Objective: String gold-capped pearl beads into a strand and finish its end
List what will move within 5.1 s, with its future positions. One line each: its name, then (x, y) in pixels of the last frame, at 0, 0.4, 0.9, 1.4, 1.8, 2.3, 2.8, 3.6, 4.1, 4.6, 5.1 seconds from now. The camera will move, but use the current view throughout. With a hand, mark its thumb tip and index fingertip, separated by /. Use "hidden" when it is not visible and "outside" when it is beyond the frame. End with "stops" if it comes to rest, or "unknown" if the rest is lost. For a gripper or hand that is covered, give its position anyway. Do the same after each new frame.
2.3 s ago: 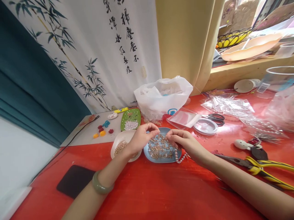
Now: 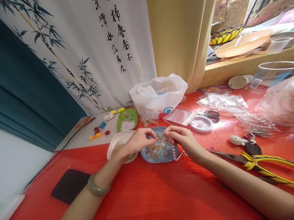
pearl bead strand: (175, 158) (173, 161) (173, 161) (173, 161) (173, 161) (173, 161) (174, 160) (172, 162) (172, 163) (171, 163) (170, 165)
left hand: (156, 141)/(157, 141) (154, 132)/(153, 130) (155, 133)/(153, 131) (155, 134)/(153, 132) (156, 134)/(153, 131) (156, 134)/(154, 130) (159, 138)/(160, 134) (156, 131)/(156, 128) (155, 132)/(153, 129) (157, 133)/(155, 130) (159, 137)/(158, 132)
right hand: (166, 133)/(167, 138) (164, 139)/(166, 144) (165, 139)/(166, 145) (165, 139)/(166, 145) (164, 139)/(166, 145) (164, 139)/(166, 145) (164, 134)/(165, 140) (162, 136)/(164, 143) (164, 138)/(165, 144) (162, 139)/(164, 145) (162, 141)/(164, 148)

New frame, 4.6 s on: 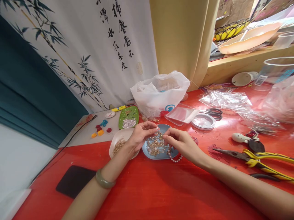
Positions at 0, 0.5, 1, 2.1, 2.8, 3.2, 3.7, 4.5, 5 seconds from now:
pearl bead strand: (173, 160) (172, 162) (174, 160) (164, 131) (148, 120) (149, 122) (148, 122) (149, 119) (178, 145)
left hand: (159, 130)/(157, 127) (161, 134)/(159, 129) (160, 130)/(161, 131) (156, 103)/(154, 107) (138, 98)/(137, 101) (140, 98)/(140, 102) (138, 98)/(136, 102) (139, 98)/(138, 100) (185, 115)/(182, 118)
right hand: (164, 136)/(166, 142) (164, 139)/(165, 145) (164, 134)/(161, 136) (164, 109)/(156, 116) (157, 133)/(151, 134) (157, 135)/(150, 137) (157, 136)/(151, 137) (160, 132)/(157, 136) (183, 113)/(177, 115)

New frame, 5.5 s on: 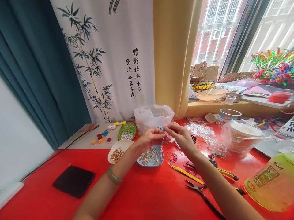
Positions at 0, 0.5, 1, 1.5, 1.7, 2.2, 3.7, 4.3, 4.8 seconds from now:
pearl bead strand: (162, 147) (151, 134) (148, 134) (147, 134) (148, 132) (149, 130) (157, 138) (149, 133) (149, 132)
left hand: (166, 135)/(164, 136) (143, 118)/(141, 118) (140, 117)/(138, 118) (141, 118)/(139, 118) (140, 119)/(138, 119) (140, 120)/(138, 121) (152, 121)/(150, 122) (140, 117)/(138, 117) (140, 118)/(139, 118)
right hand: (165, 128)/(165, 132) (156, 138)/(152, 140) (153, 143)/(151, 142) (151, 144)/(149, 146) (153, 142)/(152, 145) (156, 138)/(156, 144) (160, 132)/(156, 137) (153, 143)/(150, 141) (156, 142)/(150, 139)

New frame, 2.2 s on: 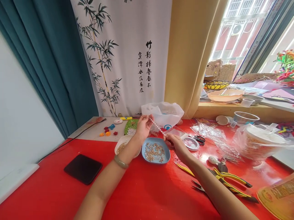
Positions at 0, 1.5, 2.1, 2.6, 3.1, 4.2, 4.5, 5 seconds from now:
pearl bead strand: (158, 128) (167, 136) (158, 130) (158, 129) stops
left hand: (149, 117)/(148, 117) (163, 119)/(161, 119) (150, 113)/(149, 113) (149, 114)/(149, 114) (149, 113)/(148, 114) (150, 114)/(148, 115) (149, 114)/(148, 114) (151, 116)/(150, 116)
right hand: (166, 136)/(166, 142) (171, 130)/(166, 135) (162, 141)/(159, 139) (165, 140)/(160, 137) (167, 138)/(162, 140) (166, 138)/(163, 143) (166, 136)/(165, 143) (167, 137)/(166, 142)

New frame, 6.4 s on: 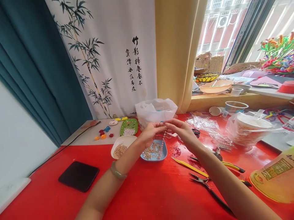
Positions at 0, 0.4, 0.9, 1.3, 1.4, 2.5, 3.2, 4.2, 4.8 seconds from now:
pearl bead strand: (163, 142) (167, 144) (155, 129) (153, 128) (152, 128) (153, 127) (155, 126) (157, 126) (158, 126)
left hand: (170, 127)/(169, 128) (174, 133)/(172, 134) (148, 112)/(146, 114) (146, 112)/(143, 113) (146, 112)/(143, 113) (145, 112)/(142, 113) (146, 114)/(144, 115) (149, 116)/(147, 116) (151, 117)/(148, 117)
right hand: (167, 123)/(164, 124) (170, 122)/(172, 126) (161, 137)/(156, 140) (159, 139)/(155, 136) (159, 140)/(155, 137) (160, 137)/(156, 143) (162, 133)/(163, 143) (164, 133)/(163, 139) (164, 133)/(160, 138)

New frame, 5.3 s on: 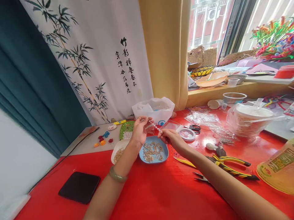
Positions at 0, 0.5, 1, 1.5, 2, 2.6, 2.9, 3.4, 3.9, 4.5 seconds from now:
pearl bead strand: (156, 127) (158, 126) (158, 127) (158, 128) (159, 127) (161, 128) stops
left hand: (149, 118)/(147, 119) (151, 119)/(148, 120) (152, 120)/(149, 121) (154, 121)/(151, 121) (155, 120)/(153, 122) (159, 122)/(157, 124) (159, 122)/(156, 124) (160, 123)/(159, 125) stops

